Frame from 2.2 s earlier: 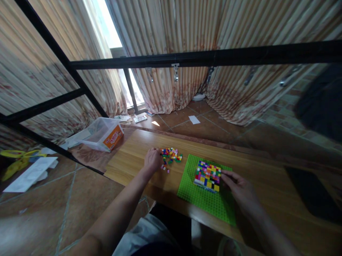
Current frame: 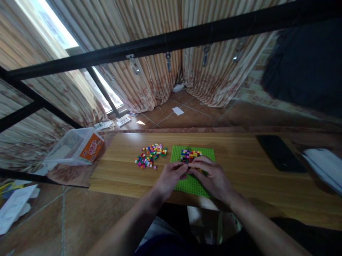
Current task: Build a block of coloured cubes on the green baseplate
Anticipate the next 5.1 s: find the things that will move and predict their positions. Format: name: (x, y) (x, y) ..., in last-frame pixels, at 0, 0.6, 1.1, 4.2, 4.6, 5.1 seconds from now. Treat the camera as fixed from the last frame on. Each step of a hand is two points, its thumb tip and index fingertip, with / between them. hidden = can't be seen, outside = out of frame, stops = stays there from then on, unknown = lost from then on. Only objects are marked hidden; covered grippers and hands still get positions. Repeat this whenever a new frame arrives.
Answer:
small white cube: (189, 168) (185, 160) (183, 158) hidden hidden hidden
left hand: (191, 166)/(191, 169) (180, 159)/(181, 160) (181, 158)/(182, 158) (192, 203)/(198, 202) (131, 169)/(134, 160) (136, 163)/(140, 158)
right hand: (191, 170)/(185, 167) (187, 159)/(186, 159) (186, 158)/(188, 158) (203, 154)/(202, 156) (200, 158)/(198, 159) (199, 158)/(198, 159)

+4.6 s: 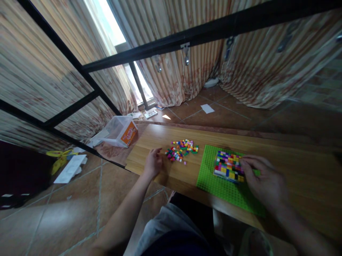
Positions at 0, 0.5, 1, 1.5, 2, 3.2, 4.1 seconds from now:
small orange cube: hidden hidden (203, 166) (223, 176) (236, 163) (225, 161) hidden
left hand: (161, 158)/(163, 150) (166, 154)/(169, 149) (201, 172)/(201, 165) (224, 175)/(224, 178) (221, 170)/(219, 170) (200, 169)/(204, 166) (197, 168)/(200, 166)
right hand: (243, 163)/(239, 163) (243, 162)/(239, 163) (230, 172)/(224, 162) (228, 178)/(217, 173) (240, 168)/(231, 163) (228, 161)/(228, 159) (226, 169)/(220, 163)

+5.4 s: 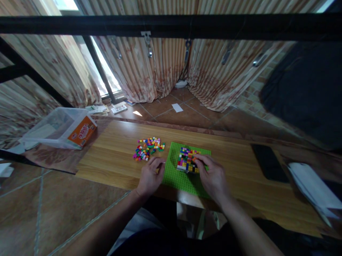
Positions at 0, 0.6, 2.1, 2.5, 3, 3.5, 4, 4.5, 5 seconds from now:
small white cube: (163, 164) (158, 163) (158, 163) (157, 163) (170, 168) (170, 173) (174, 172) (196, 157) (192, 158)
left hand: (163, 164)/(167, 164) (157, 164)/(160, 164) (158, 164)/(160, 164) (158, 164)/(158, 157) (171, 170)/(170, 160) (174, 181)/(174, 169) (169, 176)/(169, 169) (156, 165)/(158, 161) (156, 164)/(158, 162)
right hand: (196, 160)/(190, 157) (192, 159)/(190, 157) (190, 156)/(190, 155) (195, 155)/(193, 153) (184, 169)/(178, 164) (175, 179)/(168, 176) (179, 176)/(172, 175) (199, 159)/(194, 158) (193, 158)/(192, 157)

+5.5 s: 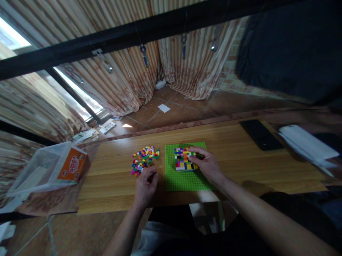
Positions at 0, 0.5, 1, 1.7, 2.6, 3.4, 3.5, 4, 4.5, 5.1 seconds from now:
pile of loose coloured cubes: (144, 159) (144, 159) (144, 159) (144, 159) (144, 159) (144, 159) (144, 159) (146, 161) (149, 166) (154, 172)
small green cube: hidden (162, 170) (184, 159) (192, 154) (190, 155) hidden hidden hidden hidden hidden
left hand: (157, 174)/(158, 171) (162, 172)/(162, 168) (183, 161)/(184, 154) (190, 156)/(193, 160) (186, 157)/(192, 152) (163, 159)/(164, 153) (146, 161)/(144, 154) (138, 157)/(139, 149) (142, 162)/(147, 155) (145, 168)/(150, 160)
right hand: (188, 157)/(188, 151) (196, 150)/(194, 143) (197, 152)/(192, 148) (198, 153)/(191, 149) (193, 155)/(190, 149) (196, 150)/(195, 147) (196, 153)/(195, 148) (145, 151)/(145, 145) (146, 161)/(143, 156) (155, 169)/(151, 164)

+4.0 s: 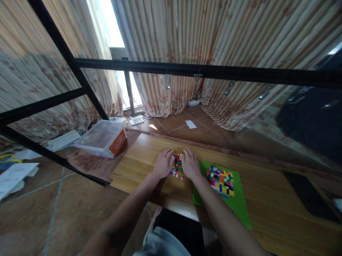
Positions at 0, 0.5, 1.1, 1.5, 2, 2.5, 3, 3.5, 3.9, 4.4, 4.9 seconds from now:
pile of loose coloured cubes: (177, 165) (181, 171) (186, 179) (182, 179) stops
small white cube: hidden hidden hidden hidden hidden hidden (196, 190) (195, 186) (193, 184) (214, 188) (232, 182)
left hand: (174, 158)/(175, 152) (176, 165)/(182, 160) (180, 171)/(185, 166) (165, 158)/(168, 154) (170, 150)/(172, 149) stops
right hand: (182, 156)/(181, 151) (180, 165)/(176, 160) (192, 176)/(186, 170) (200, 197)/(195, 190) (195, 189)/(193, 184) (196, 191)/(193, 187) (195, 191)/(192, 186) (194, 187)/(191, 183) (193, 185)/(189, 181) (217, 190)/(212, 185) (234, 183)/(230, 180)

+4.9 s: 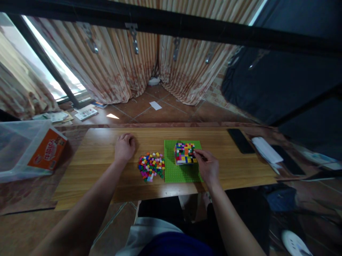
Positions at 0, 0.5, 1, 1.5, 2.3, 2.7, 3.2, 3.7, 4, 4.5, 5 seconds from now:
small dark green cube: hidden hidden hidden (161, 178) (162, 178) (189, 163) (195, 152) (195, 151) (195, 151) (195, 151) hidden
right hand: (196, 153)/(193, 152) (192, 152)/(193, 148) (192, 153)/(194, 148) (188, 161)/(189, 158) (163, 179)/(162, 178) (190, 164)/(188, 161) (196, 152)/(195, 151) (196, 153)/(194, 151) (195, 153)/(196, 150) (195, 153)/(196, 151) (177, 169)/(174, 168)

